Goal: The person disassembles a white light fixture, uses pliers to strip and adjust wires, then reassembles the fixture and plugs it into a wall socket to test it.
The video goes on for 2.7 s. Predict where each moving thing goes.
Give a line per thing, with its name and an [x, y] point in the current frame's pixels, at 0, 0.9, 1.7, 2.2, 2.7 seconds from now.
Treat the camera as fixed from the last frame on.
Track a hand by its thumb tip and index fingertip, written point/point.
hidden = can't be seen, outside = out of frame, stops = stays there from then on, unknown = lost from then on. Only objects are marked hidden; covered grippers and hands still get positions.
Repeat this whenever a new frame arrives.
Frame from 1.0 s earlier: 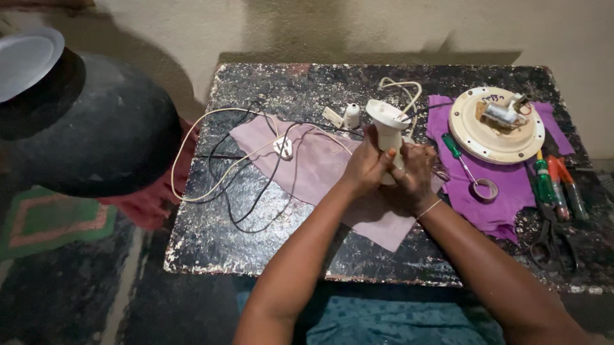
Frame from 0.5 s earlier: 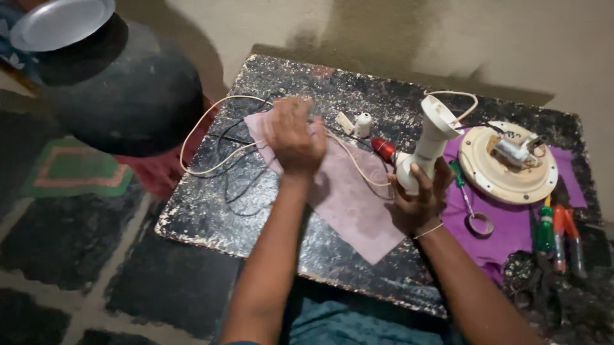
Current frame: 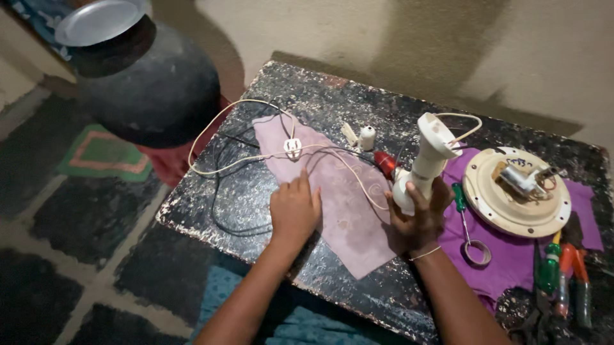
white bulb holder with bulb: [427, 164] [418, 167] [414, 161] [426, 163] [473, 163]
white plug with wires: [293, 149] [300, 150] [281, 145] [245, 105] [163, 124]
left hand: [317, 189]/[304, 173] [296, 150]/[305, 144] [272, 142]/[280, 135] [230, 120]/[230, 100] [180, 143]/[153, 122]
right hand: [388, 195]/[410, 183] [393, 194]/[405, 183] [394, 197]/[404, 179] [402, 195]/[414, 182] [427, 200]/[462, 190]

